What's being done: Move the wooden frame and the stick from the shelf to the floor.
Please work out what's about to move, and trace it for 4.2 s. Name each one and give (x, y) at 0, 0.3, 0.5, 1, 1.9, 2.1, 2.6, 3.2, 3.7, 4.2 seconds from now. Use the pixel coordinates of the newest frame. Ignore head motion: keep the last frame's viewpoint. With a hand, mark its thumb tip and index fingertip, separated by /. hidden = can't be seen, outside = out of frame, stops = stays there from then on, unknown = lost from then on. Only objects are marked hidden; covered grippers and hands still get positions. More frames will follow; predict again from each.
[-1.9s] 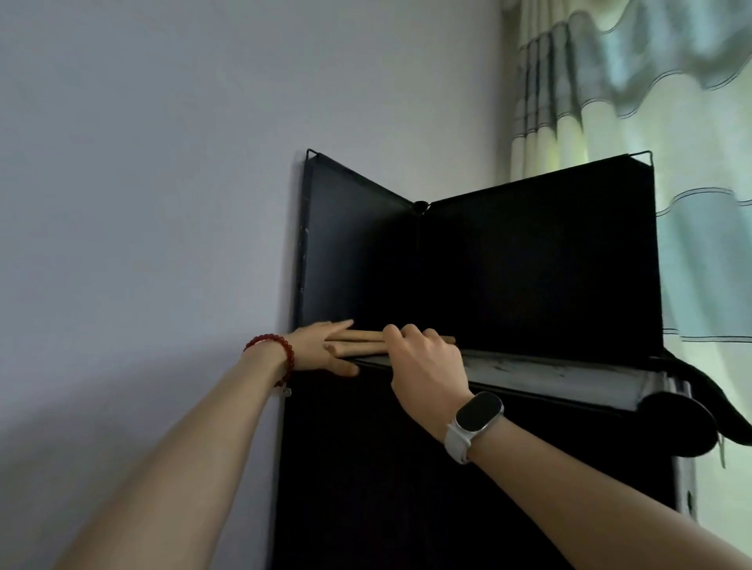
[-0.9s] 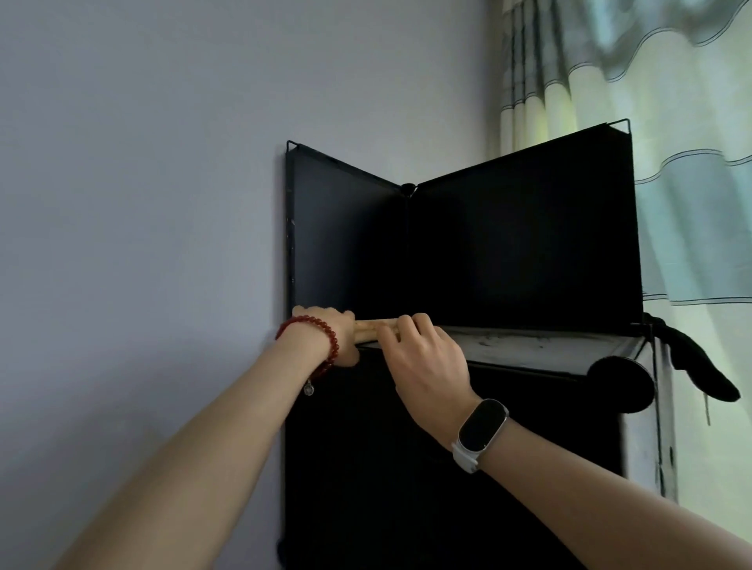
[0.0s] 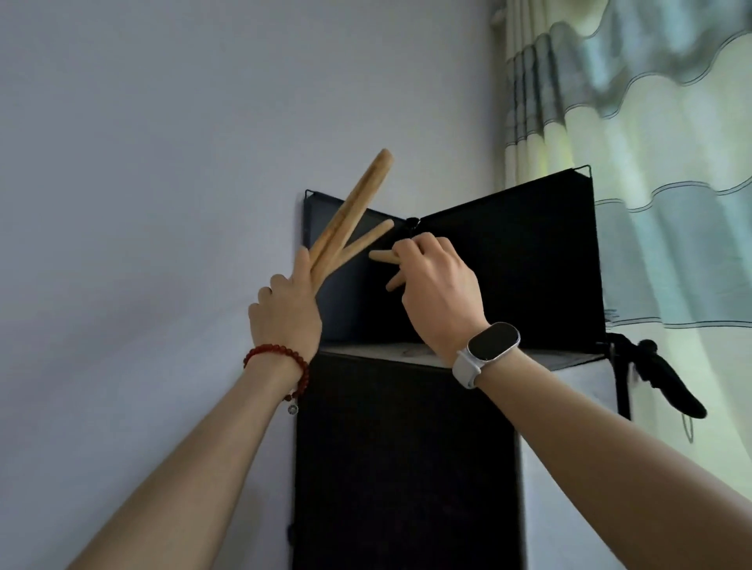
small bundle of wooden sticks: (337, 241) (544, 190) outside hidden hidden hidden hidden hidden hidden hidden
pair of wooden sticks: (394, 266) (647, 224) outside hidden hidden hidden hidden hidden hidden hidden
left hand: (306, 286)/(297, 241) (511, 254)/(511, 182) outside unknown
right hand: (419, 267)/(403, 248) outside/(743, 185) outside unknown

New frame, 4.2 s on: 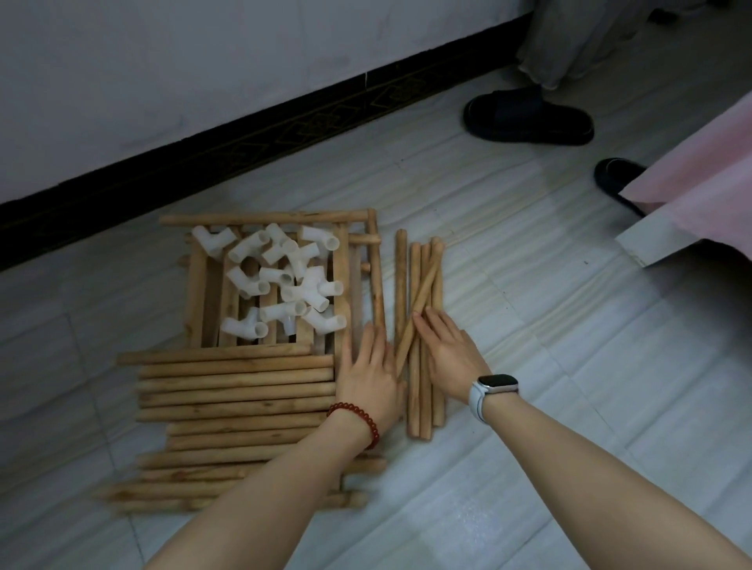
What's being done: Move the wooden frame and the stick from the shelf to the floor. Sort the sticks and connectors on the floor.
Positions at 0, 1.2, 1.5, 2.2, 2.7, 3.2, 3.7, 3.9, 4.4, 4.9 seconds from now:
large bundle of wooden sticks: (239, 397) (239, 397) (239, 397) (239, 397) (239, 397) (239, 397) (239, 397) (256, 407) (258, 419) (241, 427)
pair of wooden sticks: (431, 347) (426, 322) stops
small wooden mallet: hidden hidden hidden hidden (478, 293) (496, 326) (493, 303) stops

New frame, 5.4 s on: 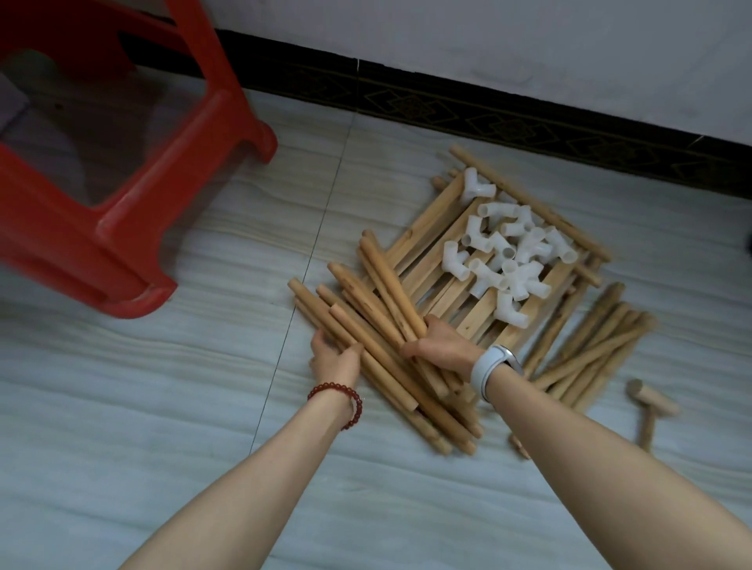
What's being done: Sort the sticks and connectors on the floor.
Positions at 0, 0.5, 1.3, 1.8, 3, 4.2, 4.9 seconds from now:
large bundle of wooden sticks: (388, 329) (369, 335) (161, 402) (163, 426) (179, 437) (222, 432) (222, 432)
handful of white plastic connectors: (499, 259) (499, 259) (499, 259) (499, 259) (499, 259) (499, 259) (445, 319)
left hand: (363, 342)/(327, 325) (354, 319)/(356, 333) (190, 377)/(129, 365) (213, 404)/(158, 337) (220, 381)/(175, 342) (413, 393)/(389, 314) (437, 352)/(445, 296)
right hand: (398, 348)/(408, 327) (386, 372)/(388, 332) (204, 418)/(207, 370) (251, 376)/(253, 357) (268, 384)/(261, 357) (434, 317)/(434, 273) (453, 379)/(459, 341)

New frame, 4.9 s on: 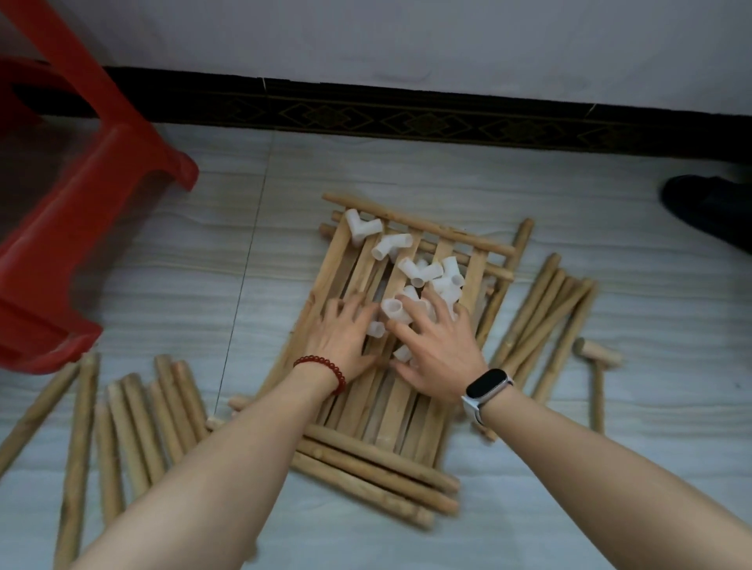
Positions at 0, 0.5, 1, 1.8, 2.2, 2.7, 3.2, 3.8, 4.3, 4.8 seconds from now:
handful of white plastic connectors: (390, 315) (403, 317) (411, 324) (202, 324) (198, 332) stops
handful of white plastic connectors: (421, 308) (421, 351) (435, 344) (276, 324) (241, 323) stops
white plastic corner connectors: hidden hidden hidden (362, 328) (362, 328) (362, 328) (378, 351) (275, 288) (277, 272) (277, 272)
white plastic corner connectors: (425, 273) (425, 273) (425, 273) (425, 273) (425, 273) (410, 292) (421, 311) (330, 275) (244, 276) (244, 276)
white plastic three-way connector: hidden hidden hidden (432, 407) (432, 407) (432, 407) (432, 407) (432, 407) (432, 407) (427, 390)
left hand: (380, 348)/(380, 291) (398, 331)/(412, 285) (414, 327)/(417, 299) (215, 319)/(211, 301) (194, 294)/(195, 276) (413, 419)/(412, 350) (401, 370)/(398, 351) (285, 281)/(285, 252) (305, 302)/(308, 273) (328, 342)/(333, 307)
right hand: (399, 372)/(400, 333) (406, 381)/(395, 326) (417, 373)/(423, 339) (262, 343)/(265, 330) (242, 316)/(235, 287) (401, 307)/(397, 266) (431, 320)/(410, 283) (321, 290)/(313, 247) (381, 307)/(374, 277) (423, 383)/(415, 374)

